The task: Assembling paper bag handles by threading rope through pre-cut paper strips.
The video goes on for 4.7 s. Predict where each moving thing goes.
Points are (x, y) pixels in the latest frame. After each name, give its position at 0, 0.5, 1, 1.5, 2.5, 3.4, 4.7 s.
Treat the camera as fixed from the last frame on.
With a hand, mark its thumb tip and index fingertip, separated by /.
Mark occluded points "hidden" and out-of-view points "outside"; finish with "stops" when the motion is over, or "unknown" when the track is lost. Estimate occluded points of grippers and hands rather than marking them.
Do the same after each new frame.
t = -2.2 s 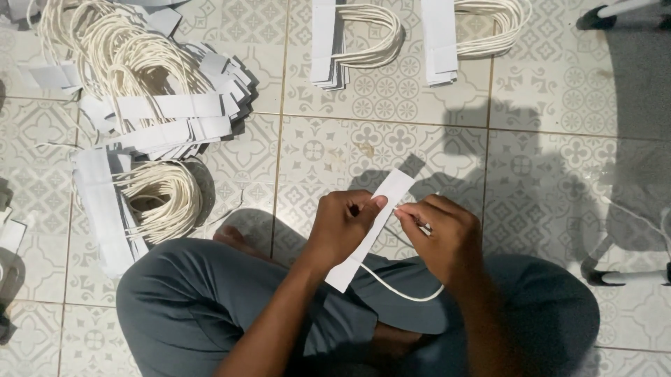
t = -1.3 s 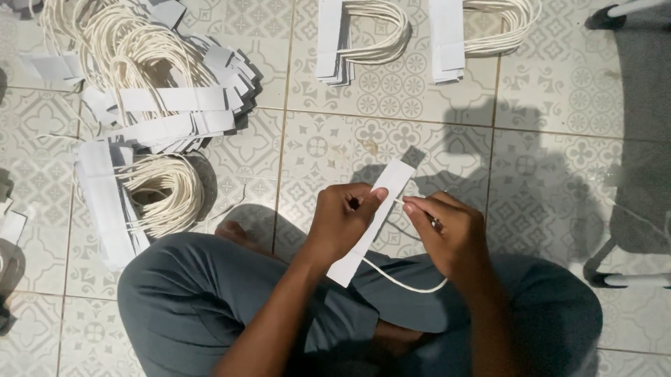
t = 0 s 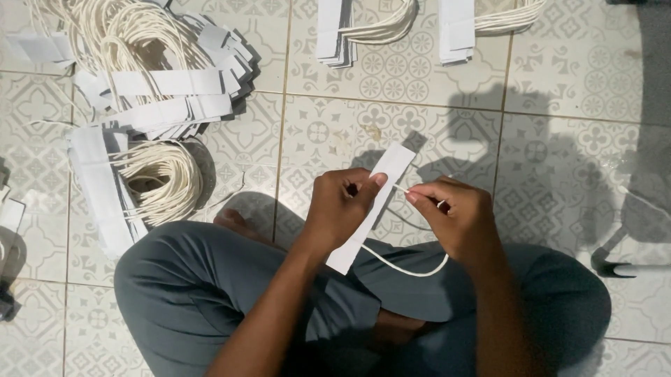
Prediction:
left hand: (380, 175)/(379, 205) (385, 180)/(383, 210) (373, 171)/(370, 205) (373, 173)/(370, 209) (367, 171)/(368, 202) (363, 170)/(363, 203) (363, 177)/(351, 210)
right hand: (412, 193)/(408, 195) (405, 193)/(399, 194) (423, 195)/(416, 201) (425, 195)/(417, 198) (432, 197)/(427, 195) (441, 207)/(437, 200) (451, 199)/(452, 193)

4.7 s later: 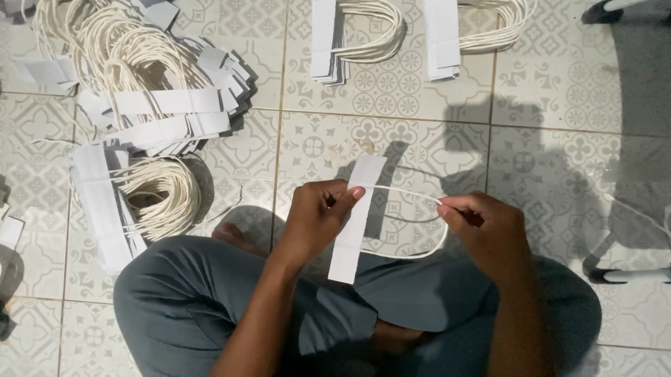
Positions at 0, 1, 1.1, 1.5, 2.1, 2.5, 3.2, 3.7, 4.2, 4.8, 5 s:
white paper strip with rope handle loop: (355, 219) (356, 218) (355, 217) (356, 216) (355, 213) (367, 218) (368, 203) (369, 203) (364, 197) stops
left hand: (358, 190)/(347, 222) (356, 188)/(356, 217) (355, 187)/(353, 217) (356, 188)/(354, 218) (352, 185)/(351, 212) (370, 203)/(361, 197) (375, 214)/(377, 200) (376, 216)/(378, 198) (370, 210)/(373, 196) stops
right hand: (445, 210)/(446, 204) (450, 207)/(442, 213) (448, 208)/(442, 211) (446, 202)/(443, 202) (450, 201)/(446, 204) (459, 196)/(456, 192) (468, 190)/(469, 186) (467, 188)/(466, 184) (454, 195)/(453, 191) (459, 194)/(461, 186) (457, 195)/(461, 187)

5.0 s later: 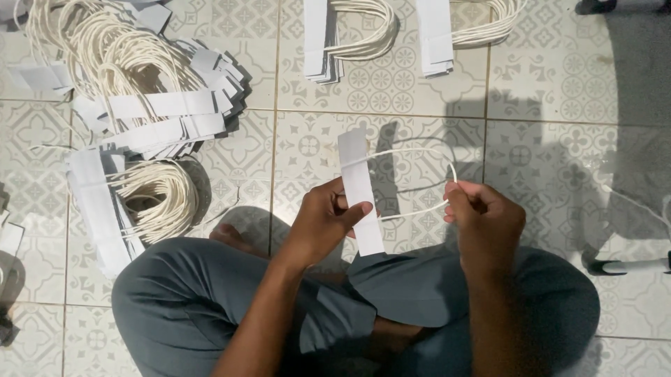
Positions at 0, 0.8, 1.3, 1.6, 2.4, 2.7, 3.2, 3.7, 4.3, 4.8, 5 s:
right hand: (452, 189)/(457, 181) (430, 193)/(440, 185) (436, 191)/(447, 183) (418, 201)/(429, 188) (391, 208)/(406, 191) (375, 215)/(397, 193) (378, 211)/(394, 193) (400, 206)/(414, 189) (375, 214)/(398, 191) (396, 205)/(413, 189) (396, 205)/(412, 191)

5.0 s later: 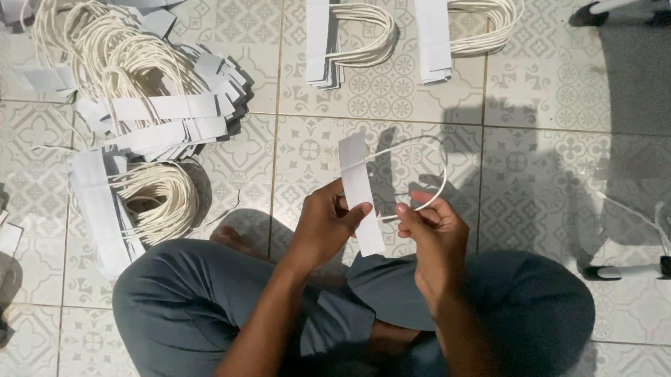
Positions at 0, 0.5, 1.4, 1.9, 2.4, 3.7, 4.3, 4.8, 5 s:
white paper strip with rope handle loop: (361, 195) (362, 197) (362, 200) (365, 204) (369, 210) (356, 229) (363, 237) stops
left hand: (363, 208)/(365, 197) (366, 208)/(368, 197) (368, 213)/(369, 201) (368, 217)/(374, 204) (370, 224)/(377, 211) (362, 195)/(354, 219) (372, 202)/(367, 223) (379, 208)/(371, 230) (378, 209)/(371, 230)
right hand: (398, 209)/(414, 196) (421, 203)/(430, 196) (446, 196)/(451, 191) (457, 197)/(461, 192) (460, 194)/(451, 194) (436, 214)/(431, 220) (422, 224)/(420, 224) (409, 227)/(407, 220) (408, 225)/(406, 219)

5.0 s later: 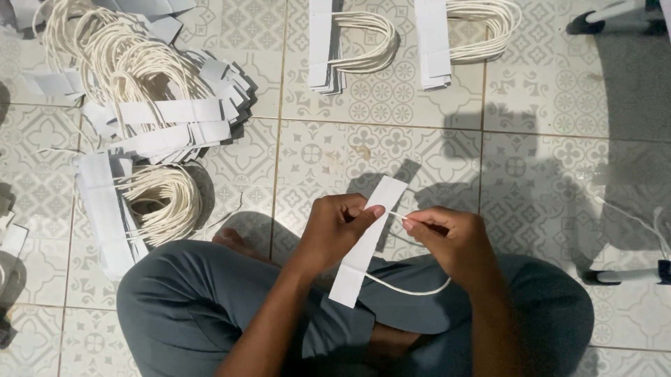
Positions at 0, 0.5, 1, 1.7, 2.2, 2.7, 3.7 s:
white paper strip with rope handle loop: (367, 242) (367, 241) (358, 231) (353, 220) (353, 216) (362, 216) (373, 214)
left hand: (378, 210)/(372, 231) (381, 208)/(371, 230) (365, 198)/(361, 216) (356, 189)/(353, 210) (355, 185)/(354, 205) (355, 187)/(361, 205) (364, 188)/(375, 190)
right hand: (408, 226)/(406, 221) (401, 219)/(400, 212) (430, 216)/(429, 211) (446, 210)/(442, 213) (445, 209)/(443, 210) (458, 204)/(458, 201) (464, 197)/(465, 190)

